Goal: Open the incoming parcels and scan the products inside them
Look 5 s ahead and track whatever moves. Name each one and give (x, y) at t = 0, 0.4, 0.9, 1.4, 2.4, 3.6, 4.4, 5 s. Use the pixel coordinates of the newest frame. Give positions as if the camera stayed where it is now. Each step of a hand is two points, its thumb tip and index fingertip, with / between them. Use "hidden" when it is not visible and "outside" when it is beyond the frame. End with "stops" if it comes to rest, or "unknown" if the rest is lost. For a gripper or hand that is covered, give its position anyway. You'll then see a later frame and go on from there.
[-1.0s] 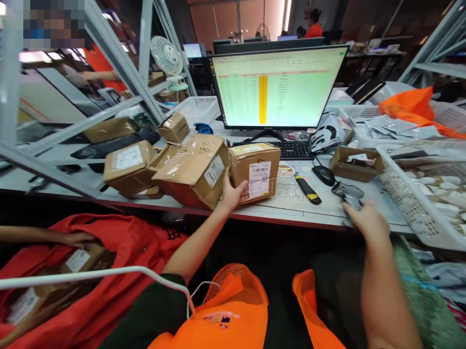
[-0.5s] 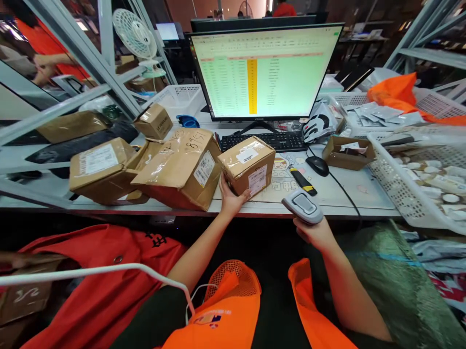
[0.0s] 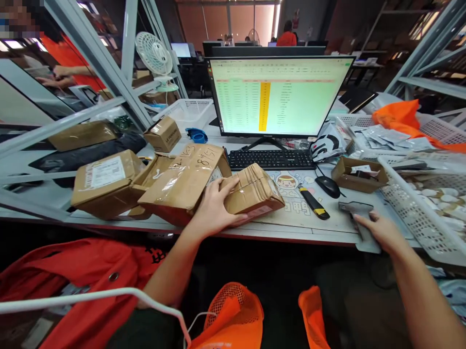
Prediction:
small taped cardboard parcel: (251, 193) (238, 195) (257, 199) (249, 196) (249, 198) (268, 197) (276, 204) (278, 205)
black and yellow utility knife: (314, 203) (314, 203) (314, 203) (318, 206) (324, 205) (304, 236) (339, 227) (302, 207)
left hand: (246, 217)/(236, 180) (229, 215)/(228, 182) (247, 211)/(261, 190) (256, 218)/(259, 196) (249, 219)/(256, 201) (274, 223)/(269, 205) (266, 211)/(255, 193) (276, 221)/(275, 209)
right hand: (356, 217)/(364, 223) (300, 176)/(301, 173) (292, 169)/(296, 164) (317, 213)/(322, 208) (321, 216)/(326, 202) (309, 245)/(304, 227) (337, 237)/(336, 216) (309, 212)/(310, 199)

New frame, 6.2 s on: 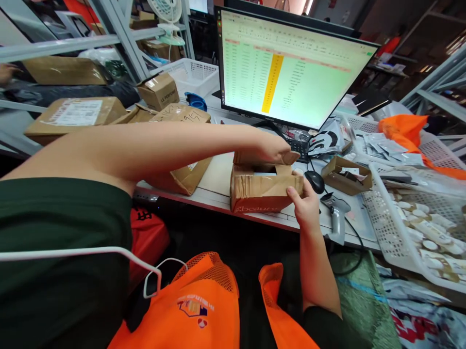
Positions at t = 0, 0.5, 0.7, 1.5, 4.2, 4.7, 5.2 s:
small taped cardboard parcel: (267, 186) (266, 185) (257, 180) (258, 182) hidden hidden hidden
white beauty product box: (265, 174) (265, 174) (265, 174) (268, 178) (284, 197) (265, 228) (255, 227)
left hand: (274, 160)/(283, 160) (267, 169)/(266, 170) (248, 183)/(250, 183) (244, 183)/(268, 168) unknown
right hand: (288, 187)/(292, 174) (301, 197)/(287, 202) (273, 192)/(266, 194) (293, 175)/(278, 168) unknown

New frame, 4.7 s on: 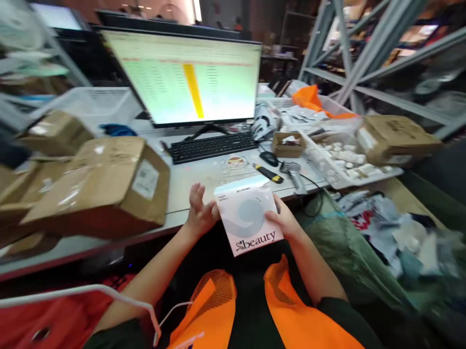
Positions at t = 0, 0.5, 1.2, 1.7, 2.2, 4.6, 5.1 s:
grey barcode scanner: (293, 174) (293, 174) (293, 174) (293, 174) (293, 174) (273, 185) (270, 179)
white beauty product box: (249, 215) (240, 219) (254, 235) (240, 205) (250, 194) hidden (191, 191)
left hand: (219, 209)/(216, 205) (234, 227)/(238, 196) (242, 234)/(238, 232) (220, 210)/(214, 184) (234, 198)/(223, 166) unknown
right hand: (262, 213)/(259, 189) (241, 229)/(237, 193) (260, 241)/(246, 209) (243, 219)/(234, 193) (246, 196)/(239, 171) (269, 202)/(269, 192) (263, 199)/(262, 191)

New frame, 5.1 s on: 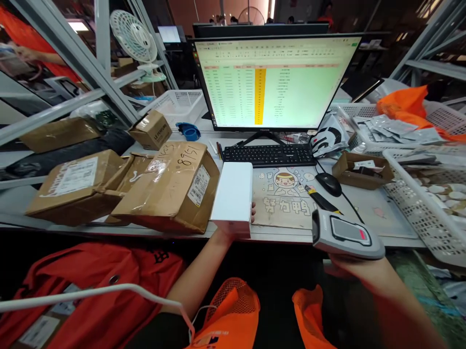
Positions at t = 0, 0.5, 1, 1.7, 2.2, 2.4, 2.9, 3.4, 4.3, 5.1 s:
grey barcode scanner: (347, 236) (340, 241) (367, 209) (369, 214) stops
white beauty product box: (234, 197) (225, 201) (265, 202) (282, 233) (275, 216) (252, 203) (240, 189) stops
left hand: (241, 199)/(251, 198) (229, 201)/(243, 204) (247, 217)/(232, 204) (282, 234)/(282, 227) (275, 225)/(270, 208) (240, 208)/(238, 194) (234, 204)/(225, 197) (236, 204)/(233, 204) (232, 208)/(231, 208) (232, 208)/(231, 208)
right hand: (327, 258)/(323, 237) (323, 262)/(320, 246) (362, 209)/(371, 213) (282, 238)/(272, 199) (269, 233)/(267, 200) (266, 201)/(265, 177) (285, 162)/(290, 160) (283, 164)/(291, 157) (286, 162)/(293, 155) (274, 152)/(281, 148)

